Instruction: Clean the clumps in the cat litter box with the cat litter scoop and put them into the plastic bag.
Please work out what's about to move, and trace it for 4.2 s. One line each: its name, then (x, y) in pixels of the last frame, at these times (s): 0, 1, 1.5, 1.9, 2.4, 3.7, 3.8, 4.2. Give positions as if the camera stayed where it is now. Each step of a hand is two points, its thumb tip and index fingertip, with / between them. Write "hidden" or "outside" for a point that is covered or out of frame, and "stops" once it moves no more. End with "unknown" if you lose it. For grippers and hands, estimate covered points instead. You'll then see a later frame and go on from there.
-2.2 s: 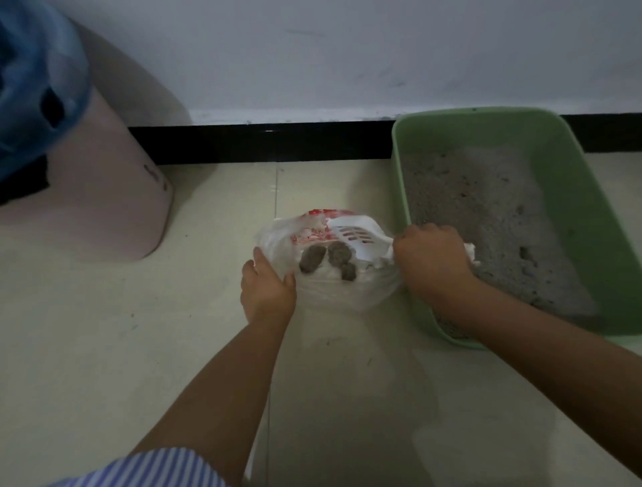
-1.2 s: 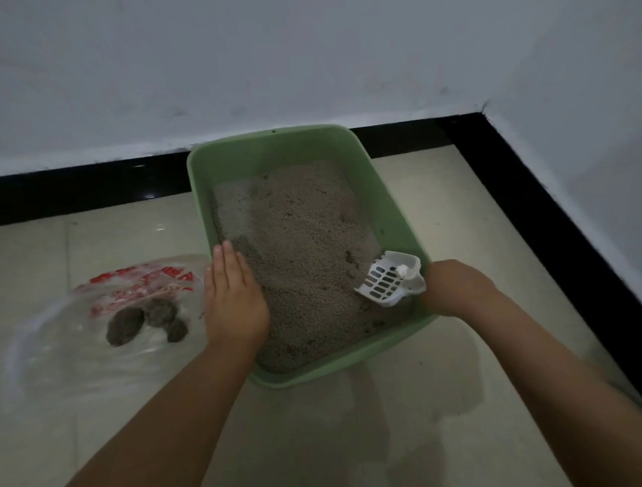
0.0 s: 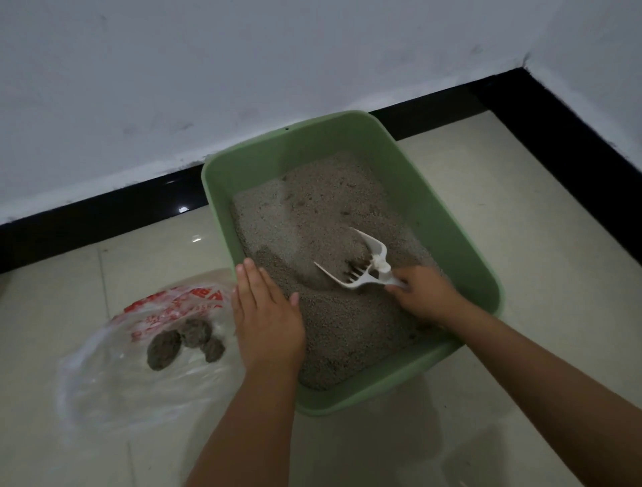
white slotted litter scoop: (359, 263) (354, 196) (356, 225) (363, 236) (362, 236) (335, 250) (306, 250) (186, 324)
clear plastic bag with red print: (155, 349) (155, 349) (155, 349) (155, 349) (155, 349) (155, 349) (155, 349) (181, 342)
rounded gray litter clump: hidden (352, 198) (363, 225) (369, 236) (366, 239) (341, 251) (315, 249) (154, 353)
left hand: (290, 283)/(251, 256) (287, 283)/(251, 256) (286, 286)/(250, 257) (286, 287)/(250, 258) (272, 310)/(243, 274) (281, 320)/(263, 277) (250, 321)/(234, 276) (84, 396)/(29, 365)
right hand: (383, 280)/(388, 282) (392, 242)/(394, 237) (395, 263)/(397, 264) (400, 271)/(402, 269) (400, 274)/(399, 269) (379, 284)/(384, 281) (358, 283)/(362, 279) (236, 326)/(238, 314)

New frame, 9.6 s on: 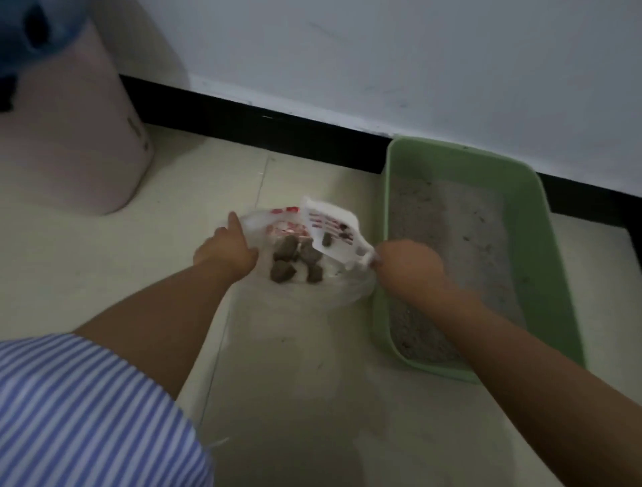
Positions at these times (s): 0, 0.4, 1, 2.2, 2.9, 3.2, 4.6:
white slotted litter scoop: (334, 232) (336, 237) (492, 264) (477, 229) (489, 222) (480, 237) (473, 254)
clear plastic bag with red print: (301, 259) (312, 261) (284, 249) stops
left hand: (253, 246)/(228, 209) (252, 240)/(247, 226) (408, 242)/(397, 205) (399, 205)/(395, 173) (398, 205)/(397, 172) (399, 213)/(395, 176) (408, 241)/(393, 205)
right hand: (378, 257)/(377, 261) (393, 260)/(388, 265) (509, 297)/(509, 308) (491, 247)/(485, 252) (491, 266)/(494, 260) (492, 283)/(494, 273) (499, 297)/(500, 284)

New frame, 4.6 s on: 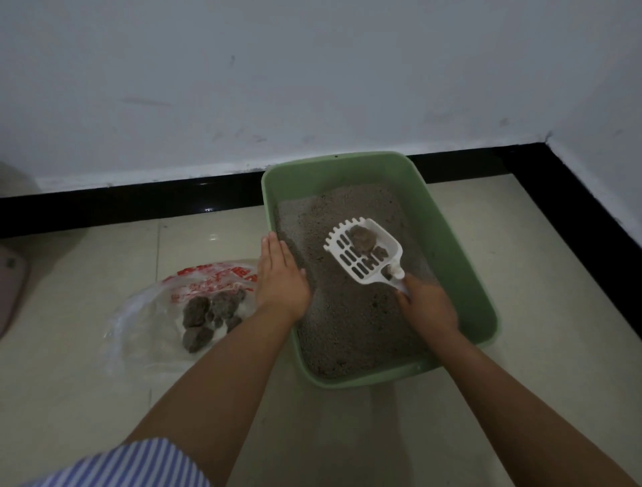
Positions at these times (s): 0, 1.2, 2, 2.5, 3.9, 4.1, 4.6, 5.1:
white slotted litter scoop: (365, 251) (227, 267) (424, 285) (396, 244) (399, 263) (382, 256) (339, 230) (331, 215)
clear plastic bag with red print: (186, 319) (212, 316) (186, 315) stops
rounded gray litter clump: (363, 240) (219, 325) stops
left hand: (299, 263)/(275, 234) (130, 303)/(125, 319) (304, 245)/(273, 217) (293, 249)/(272, 234) (288, 251)/(273, 221) (289, 246)/(273, 221) stops
right hand: (398, 284)/(399, 270) (300, 330)/(291, 315) (437, 282)/(444, 268) (415, 274)/(413, 277) (436, 285)/(443, 293) (418, 277)/(424, 285) (354, 253)/(349, 249) (349, 242)/(348, 249)

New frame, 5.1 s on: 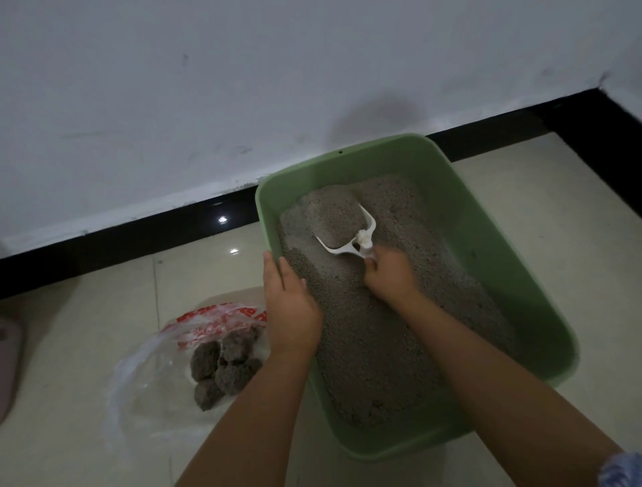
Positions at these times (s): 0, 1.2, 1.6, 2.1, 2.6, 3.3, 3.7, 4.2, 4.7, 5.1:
white slotted litter scoop: (343, 227) (390, 258) (407, 263) (405, 269) (339, 275) (199, 369) (269, 276) (455, 330) (394, 304) (359, 284)
clear plastic bag with red print: (193, 372) (193, 372) (193, 372) (193, 372) (193, 372) (213, 369) (230, 361) (191, 376) stops
irregular gray litter clump: hidden (380, 246) (405, 251) (402, 253) (338, 255) (197, 369) stops
left hand: (297, 275)/(273, 247) (299, 303)/(272, 267) (309, 315)/(281, 276) (308, 314)/(283, 276) (239, 333)/(217, 291) (112, 392)/(120, 397) (156, 382)/(119, 352) (320, 299)/(289, 265) (318, 296)/(290, 263) (307, 295)/(281, 263)
right hand: (368, 257)/(368, 264) (433, 306)/(430, 305) (442, 315)/(440, 325) (452, 316)/(449, 315) (401, 316)/(401, 316) (298, 434)/(283, 411) (331, 322)/(327, 341) (488, 334)/(506, 330) (401, 314)/(421, 332) (365, 294)/(376, 315)

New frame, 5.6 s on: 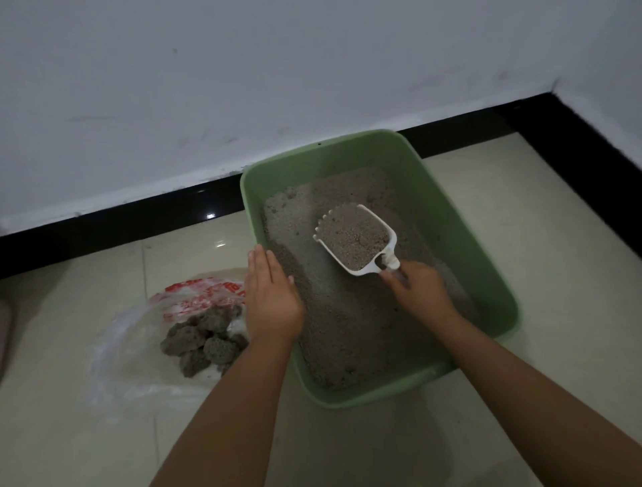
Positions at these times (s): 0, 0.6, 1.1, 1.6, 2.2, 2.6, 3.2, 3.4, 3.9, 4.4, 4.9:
white slotted litter scoop: (355, 239) (366, 239) (423, 298) (374, 323) (354, 333) (369, 269) (385, 250) (400, 258) (337, 229) (317, 220) (296, 207)
left hand: (285, 270)/(261, 243) (284, 273)/(260, 246) (284, 273)/(260, 246) (286, 272)/(261, 246) (283, 272)/(261, 246) (285, 270)/(262, 245) (286, 270)/(258, 244) (291, 263)/(262, 233) (278, 246)/(252, 219) (272, 250)/(253, 224) (270, 252)/(251, 222)
right hand: (381, 271)/(393, 282) (396, 268)/(413, 283) (445, 283)/(490, 281) (390, 302)/(394, 295) (385, 324)/(400, 325) (409, 282)/(418, 286) (410, 270)/(423, 283) (423, 274)/(445, 290) (345, 234)/(349, 226) (318, 227)/(331, 236) (308, 228)/(323, 229)

